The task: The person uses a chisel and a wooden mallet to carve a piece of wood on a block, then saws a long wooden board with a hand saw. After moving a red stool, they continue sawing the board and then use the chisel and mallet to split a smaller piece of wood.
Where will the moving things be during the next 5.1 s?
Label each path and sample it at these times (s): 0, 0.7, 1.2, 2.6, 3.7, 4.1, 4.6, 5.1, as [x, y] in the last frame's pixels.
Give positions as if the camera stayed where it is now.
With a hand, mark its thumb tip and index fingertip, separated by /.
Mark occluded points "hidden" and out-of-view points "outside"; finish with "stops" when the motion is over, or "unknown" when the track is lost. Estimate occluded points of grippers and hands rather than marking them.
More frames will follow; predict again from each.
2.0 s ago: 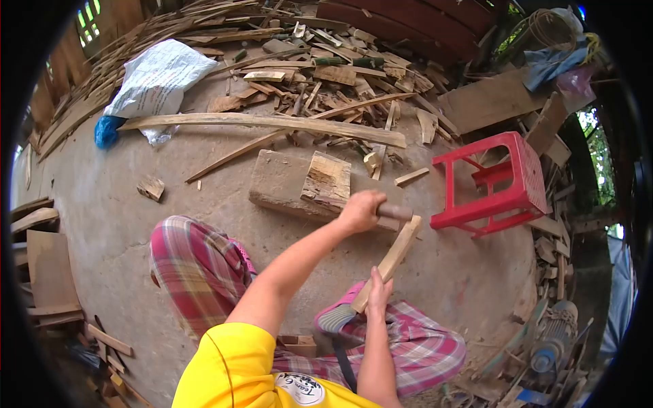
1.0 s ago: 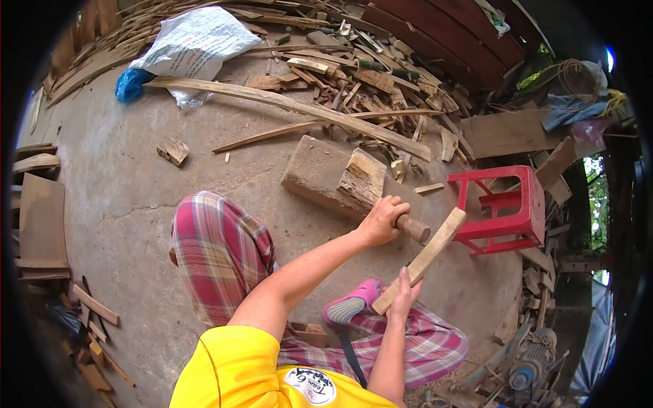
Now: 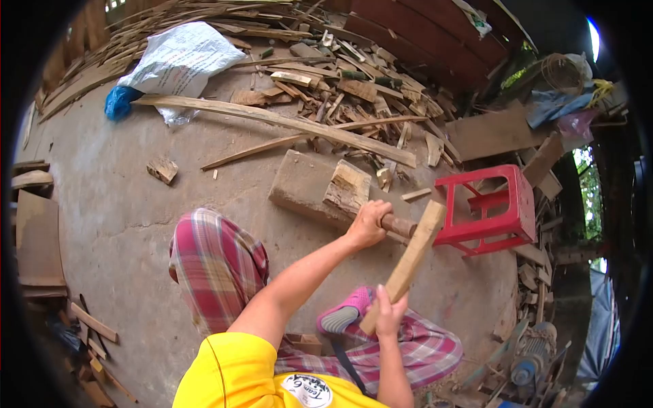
wooden-handled chisel: [384, 220] [339, 153] [384, 222] [377, 203] [380, 229] [380, 228] [382, 226] [384, 232]
wooden stick mallet: [406, 267] [358, 244] [387, 252] [411, 269] [412, 266] [513, 296] [490, 284] [447, 293]
left hand: [387, 220]/[387, 210] [356, 166]/[351, 164] [394, 226]/[395, 216] [387, 212]/[386, 202] [383, 232]/[385, 223] [387, 231]/[386, 222] [389, 230]/[386, 221] [385, 235]/[386, 227]
right hand: [379, 284]/[394, 276] [346, 265]/[363, 261] [371, 261]/[378, 262] [390, 279]/[393, 278] [394, 281]/[400, 277] [478, 312]/[491, 292] [436, 294]/[450, 281] [403, 298]/[420, 289]

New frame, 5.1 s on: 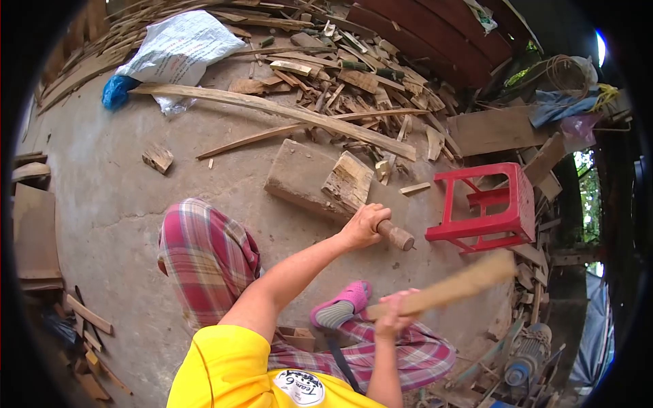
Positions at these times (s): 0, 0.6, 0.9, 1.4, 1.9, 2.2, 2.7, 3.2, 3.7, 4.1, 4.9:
wooden-handled chisel: [382, 226] [363, 187] [308, 143] [357, 189] [365, 198] [370, 203] [373, 207] [374, 217] [364, 189] [372, 213] [369, 205]
wooden stick mallet: [445, 292] [353, 243] [354, 241] [386, 254] [466, 283] [494, 269] [450, 276] [398, 262] [437, 274] [422, 272] [510, 285]
left hand: [382, 230]/[384, 221] [383, 189]/[377, 183] [329, 134]/[317, 142] [370, 193]/[367, 183] [370, 199]/[369, 191] [371, 204]/[372, 195] [373, 209]/[375, 200] [373, 220]/[374, 210] [369, 190]/[367, 183] [373, 214]/[375, 204] [372, 209]/[373, 199]
right hand: [399, 295]/[416, 287] [341, 264]/[359, 258] [340, 261]/[356, 257] [368, 270]/[377, 267] [399, 276]/[426, 265] [448, 275]/[460, 259] [387, 280]/[405, 271] [375, 280]/[395, 273] [407, 289]/[418, 283] [393, 291]/[406, 282] [456, 287]/[470, 269]

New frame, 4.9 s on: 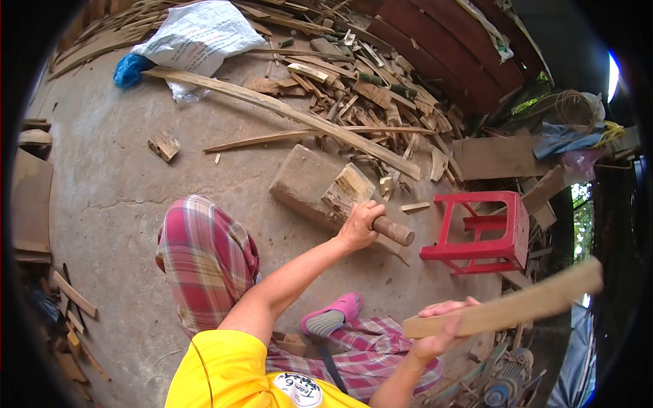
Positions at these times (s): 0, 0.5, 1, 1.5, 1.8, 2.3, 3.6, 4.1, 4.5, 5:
wooden-handled chisel: [375, 221] [376, 220] [339, 171] [379, 209] [378, 205] [376, 194] [341, 153] [353, 188] [339, 193] [343, 195]
wooden stick mallet: [506, 310] [459, 280] [360, 277] [357, 281] [378, 278] [431, 252] [362, 255] [369, 264] [372, 242] [405, 235]
left hand: [378, 225]/[381, 215] [382, 223]/[382, 215] [360, 176]/[348, 179] [381, 212]/[383, 203] [380, 207]/[383, 198] [381, 197]/[383, 189] [361, 151]/[352, 149] [354, 192]/[362, 182] [337, 198]/[346, 191] [342, 199]/[349, 190]
right hand: [457, 308]/[469, 292] [419, 294]/[431, 288] [347, 288]/[350, 288] [340, 302]/[344, 299] [360, 298]/[364, 297] [383, 273]/[400, 266] [350, 280]/[367, 276] [353, 273]/[359, 274] [358, 245]/[358, 244] [384, 239]/[389, 242]

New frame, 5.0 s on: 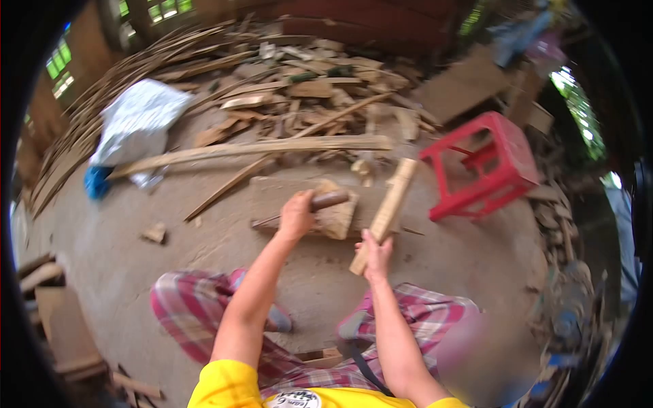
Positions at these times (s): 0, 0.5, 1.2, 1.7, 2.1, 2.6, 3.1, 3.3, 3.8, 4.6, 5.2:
wooden-handled chisel: [307, 206] [336, 209] [378, 261] [364, 240] [364, 237] [323, 188] [292, 182] [309, 180] [374, 230] [367, 217] [367, 221]
wooden stick mallet: [386, 215] [447, 62] [433, 294] [465, 298] [464, 280] [381, 280] [355, 271] [356, 271] [404, 277] [427, 245] [460, 265]
left hand: [309, 210]/[311, 199] [345, 212]/[346, 197] [384, 269]/[388, 258] [371, 246]/[370, 235] [374, 243]/[372, 233] [343, 186]/[332, 183] [305, 166]/[300, 177] [331, 178]/[323, 183] [380, 235]/[377, 225] [374, 216]/[371, 207] [371, 223]/[370, 214]
right hand: [365, 230]/[375, 229] [427, 93]/[456, 93] [425, 296]/[423, 293] [423, 306]/[427, 298] [414, 303]/[434, 285] [371, 288]/[378, 285] [345, 285]/[357, 279] [346, 284]/[356, 279] [392, 287]/[402, 278] [407, 279]/[423, 259] [419, 283]/[432, 268]

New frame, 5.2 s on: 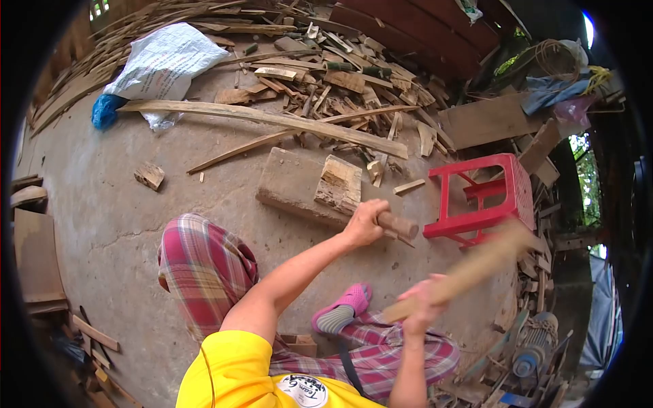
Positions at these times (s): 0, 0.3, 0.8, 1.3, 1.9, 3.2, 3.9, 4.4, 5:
wooden-handled chisel: [381, 218] [383, 214] [381, 224] [381, 221] [341, 167] [378, 209] [382, 217] [380, 206] [331, 165]
wooden stick mallet: [461, 277] [393, 277] [471, 278] [475, 278] [374, 265] [408, 266] [416, 263] [440, 269] [397, 260]
left hand: [384, 221]/[386, 212] [388, 218]/[390, 208] [388, 229]/[386, 220] [386, 228]/[385, 217] [361, 171]/[353, 169] [389, 216]/[384, 208] [387, 224]/[384, 215] [388, 211]/[383, 203] [353, 162]/[343, 166]
right hand: [423, 286]/[434, 275] [378, 292]/[387, 285] [441, 292]/[452, 278] [431, 294]/[448, 279] [363, 280]/[372, 276] [386, 285]/[394, 277] [385, 283]/[392, 278] [418, 280]/[422, 278] [380, 278]/[389, 276]

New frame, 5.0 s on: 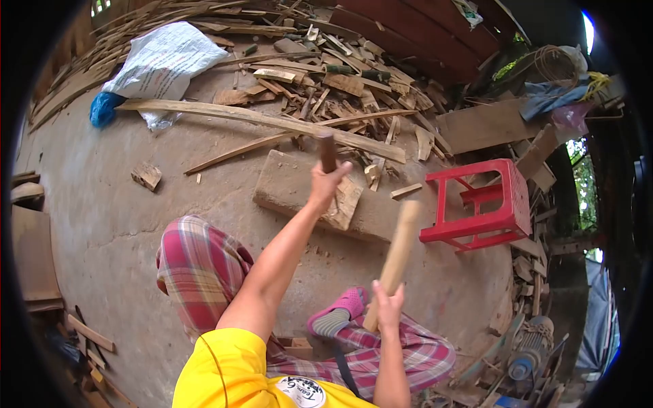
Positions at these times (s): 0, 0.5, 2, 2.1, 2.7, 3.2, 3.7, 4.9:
wooden-handled chisel: [330, 169] [370, 226] [366, 210] [365, 201] [354, 191] [355, 196] [357, 206] [363, 226]
wooden stick mallet: [394, 265] [403, 284] [431, 258] [449, 250] [439, 232] [384, 262] [345, 268] [374, 269]
left hand: [352, 167]/[341, 170] [381, 236]/[373, 225] [371, 212]/[371, 203] [372, 203]/[371, 193] [359, 194]/[358, 185] [363, 197]/[360, 190] [369, 215]/[365, 203] [370, 233]/[367, 223]
right hand: [377, 282]/[386, 281] [384, 296]/[392, 294] [400, 282]/[412, 271] [412, 277]/[428, 264] [397, 257]/[411, 248] [365, 274]/[369, 273] [333, 278]/[340, 276] [356, 300]/[367, 290]

